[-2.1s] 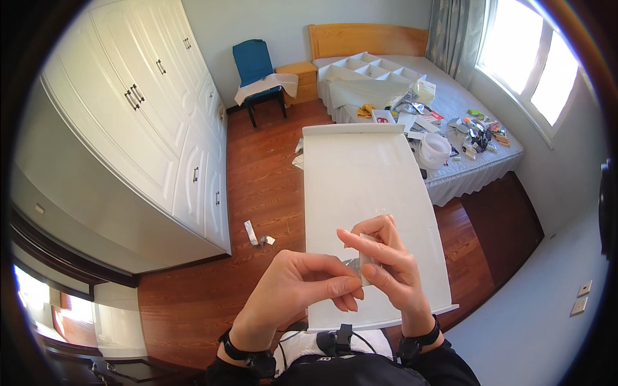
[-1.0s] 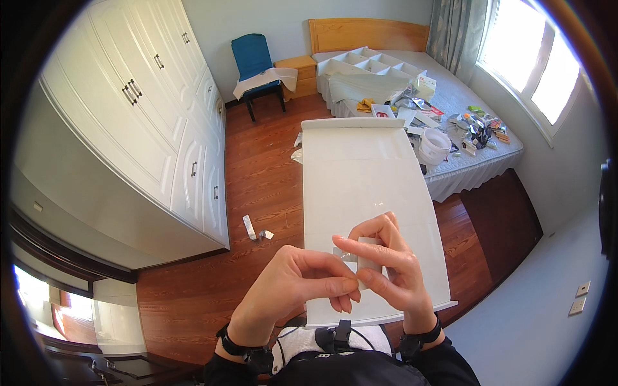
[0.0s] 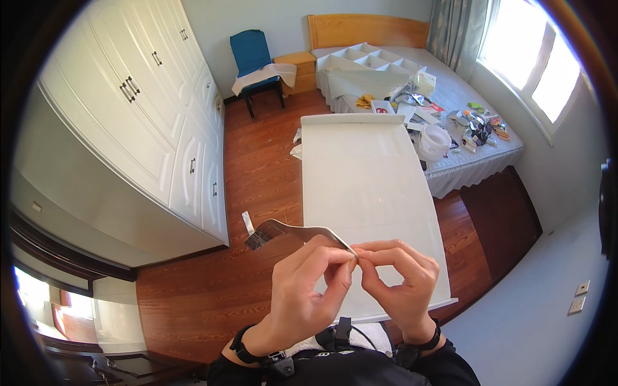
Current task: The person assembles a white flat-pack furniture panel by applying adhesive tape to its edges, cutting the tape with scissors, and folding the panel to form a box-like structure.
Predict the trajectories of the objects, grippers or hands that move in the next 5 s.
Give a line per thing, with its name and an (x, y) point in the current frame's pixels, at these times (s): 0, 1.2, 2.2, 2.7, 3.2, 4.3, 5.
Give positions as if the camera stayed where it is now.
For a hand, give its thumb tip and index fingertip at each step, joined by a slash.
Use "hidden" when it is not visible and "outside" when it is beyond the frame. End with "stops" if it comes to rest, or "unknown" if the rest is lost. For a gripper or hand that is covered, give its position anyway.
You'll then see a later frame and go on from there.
white adhesive tape strip with shiny backing: (304, 233) (312, 234) (301, 227) (295, 229) (327, 245) (340, 230) (342, 228)
left hand: (347, 263)/(350, 260) (349, 259)/(353, 256) (343, 262)/(346, 259) (342, 262)/(345, 264) (303, 244)/(301, 247) (360, 248)/(339, 244) (346, 250)/(340, 245)
right hand: (363, 260)/(364, 258) (361, 257)/(365, 251) (359, 261)/(358, 256) (357, 258)/(362, 258) (379, 244)/(377, 248) (359, 248)/(356, 248) (360, 247)/(358, 246)

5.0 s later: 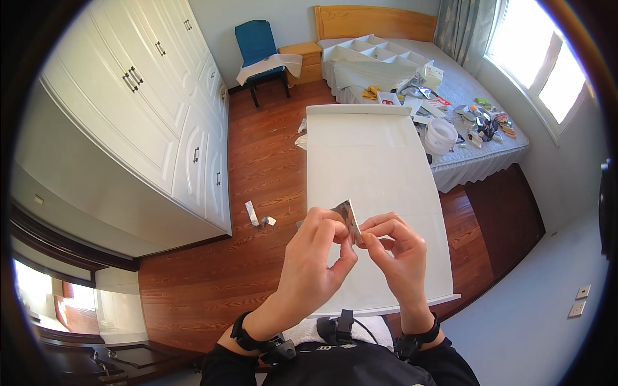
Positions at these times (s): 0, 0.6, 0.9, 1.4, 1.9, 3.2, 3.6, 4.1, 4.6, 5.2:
white adhesive tape strip with shiny backing: (346, 218) (345, 253) (337, 248) (378, 212) (406, 286) (366, 309) stops
left hand: (349, 241)/(343, 236) (337, 250)/(342, 221) (342, 249)/(345, 248) (319, 233)/(317, 231) (310, 295)/(307, 298) (316, 324)/(313, 331) stops
right hand: (364, 238)/(361, 236) (405, 217)/(389, 223) (362, 266)/(353, 215) (369, 219)/(358, 213) (372, 286)/(368, 280) (353, 326)/(342, 317) stops

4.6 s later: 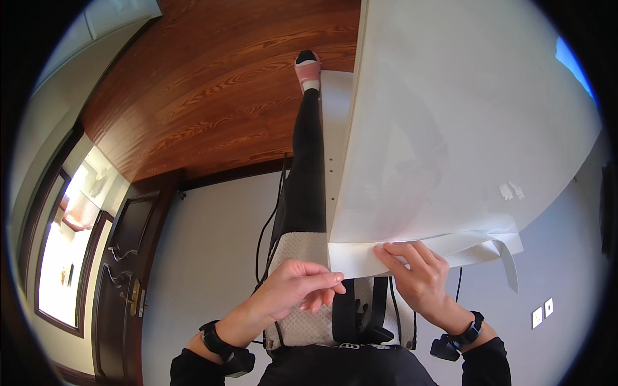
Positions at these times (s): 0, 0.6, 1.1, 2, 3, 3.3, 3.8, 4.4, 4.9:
white adhesive tape strip with shiny backing: (433, 249) (432, 247) (433, 244) (435, 236) (439, 232) (445, 233) (458, 239) (472, 244) (471, 244)
left hand: (339, 274)/(340, 292) (334, 270)/(333, 290) (347, 244)/(344, 256) (361, 273)/(360, 262) (349, 271)/(366, 256) (345, 273)/(382, 253) (390, 295)/(432, 256) (390, 280)/(417, 244) (357, 273)/(404, 250)
right hand: (397, 267)/(382, 247) (394, 268)/(381, 248) (394, 267)/(381, 246) (403, 261)/(417, 249) (448, 236)/(455, 233) (487, 233)/(489, 233) (499, 241)/(496, 249) (516, 250)/(507, 239) (506, 231)/(502, 230)

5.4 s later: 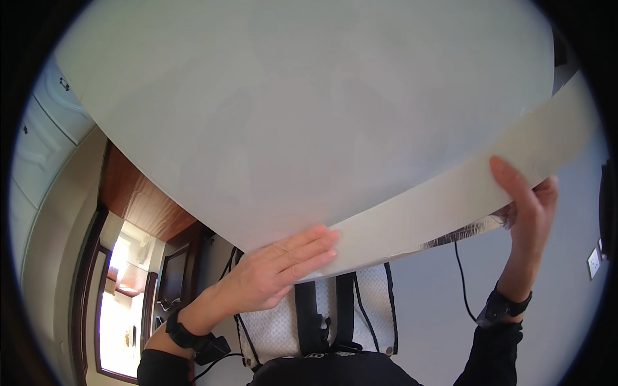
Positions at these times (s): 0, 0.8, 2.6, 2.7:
white adhesive tape strip with shiny backing: (435, 207) (399, 227) (391, 217) (390, 218)
left hand: (289, 273)/(335, 251) (260, 291)/(258, 278) (222, 249)/(232, 240) (210, 241)/(220, 232)
right hand: (500, 165)/(496, 173) (511, 167)/(507, 156) (495, 184)/(499, 205) (496, 184)/(500, 204)

